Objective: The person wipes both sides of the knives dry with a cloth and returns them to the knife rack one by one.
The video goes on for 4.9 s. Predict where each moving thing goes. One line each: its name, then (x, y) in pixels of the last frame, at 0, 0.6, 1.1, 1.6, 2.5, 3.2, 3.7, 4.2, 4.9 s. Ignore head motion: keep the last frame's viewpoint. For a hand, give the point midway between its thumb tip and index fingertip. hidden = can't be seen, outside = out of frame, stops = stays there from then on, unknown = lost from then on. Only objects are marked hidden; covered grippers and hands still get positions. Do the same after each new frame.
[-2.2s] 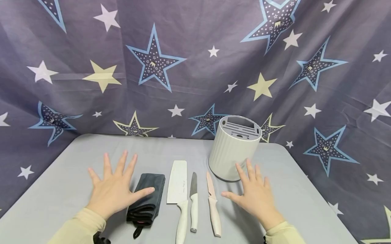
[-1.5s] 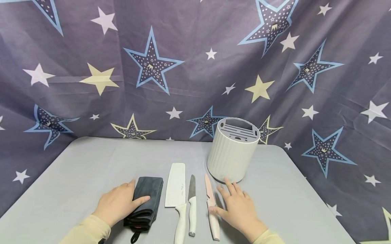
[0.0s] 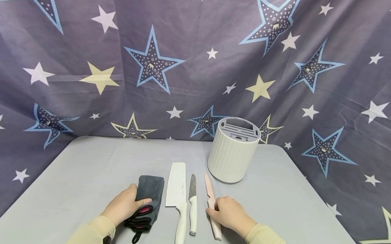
dark gray folded cloth: (145, 201) (150, 200) (158, 185) (169, 177) (179, 181) (178, 183) (178, 183) stops
pale pink knife: (211, 204) (217, 199) (221, 195) (214, 192) (205, 195) stops
left hand: (141, 193) (146, 187) (151, 177) (160, 177) (178, 182) (182, 188) (181, 191) (179, 190) (177, 190)
right hand: (207, 211) (214, 206) (214, 198) (209, 195) (200, 196) stops

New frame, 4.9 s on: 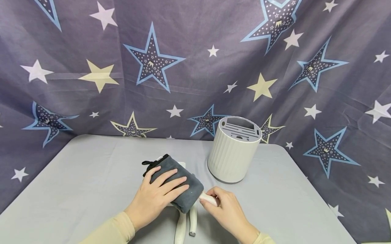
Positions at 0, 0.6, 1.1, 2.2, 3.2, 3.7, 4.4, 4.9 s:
dark gray folded cloth: (175, 183) (172, 183) (170, 182) (158, 178) (160, 178) (164, 179) (169, 181) (172, 183)
left hand: (177, 190) (175, 189) (173, 187) (161, 180) (164, 180) (168, 182) (173, 184) (176, 187)

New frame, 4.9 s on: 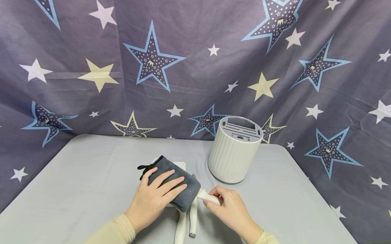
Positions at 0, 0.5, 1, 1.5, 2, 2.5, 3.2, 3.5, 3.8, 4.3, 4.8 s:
dark gray folded cloth: (172, 184) (171, 184) (170, 184) (165, 184) (162, 183) (158, 182) (160, 183) (163, 184) (167, 185) stops

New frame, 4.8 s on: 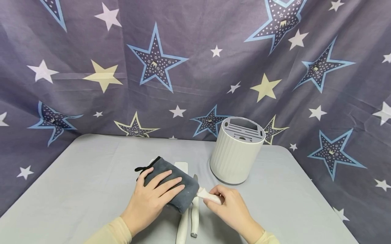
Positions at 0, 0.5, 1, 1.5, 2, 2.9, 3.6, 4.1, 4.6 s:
dark gray folded cloth: (170, 184) (161, 180) (159, 179) (161, 175) (163, 172) (164, 175) (168, 182) (172, 186) (176, 188)
pale pink knife: (203, 193) (206, 192) (209, 192) (210, 190) (211, 188) (211, 184) (212, 181) (207, 182) (206, 182)
left hand: (172, 187) (163, 183) (157, 180) (154, 176) (154, 171) (151, 165) (155, 167) (164, 172) (169, 175)
right hand: (202, 198) (206, 198) (208, 198) (209, 196) (210, 194) (209, 190) (209, 187) (205, 189) (203, 188)

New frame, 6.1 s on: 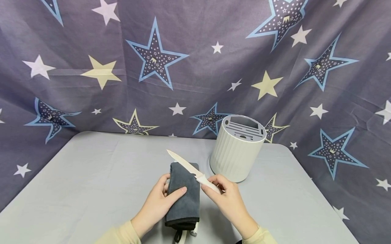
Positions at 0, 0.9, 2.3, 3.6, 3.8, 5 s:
dark gray folded cloth: (183, 195) (182, 192) (162, 173) (165, 173) (166, 174) (173, 179)
pale pink knife: (202, 179) (202, 180) (200, 186) stops
left hand: (178, 178) (173, 176) (149, 163) (151, 163) (152, 163) (160, 168)
right hand: (198, 185) (198, 187) (198, 193) stops

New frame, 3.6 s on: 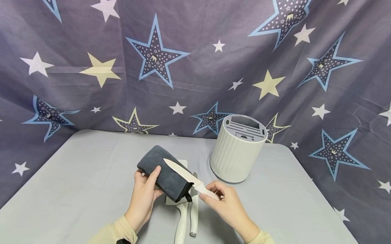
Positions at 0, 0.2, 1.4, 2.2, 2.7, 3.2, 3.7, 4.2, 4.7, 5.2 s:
dark gray folded cloth: (165, 174) (166, 174) (172, 179) (171, 181) (177, 185) (181, 194) (186, 200) (183, 197) (176, 189) (170, 183)
left hand: (151, 163) (152, 163) (160, 168) (160, 167) (165, 169) (173, 175) (180, 182) (175, 177) (166, 170) (159, 166)

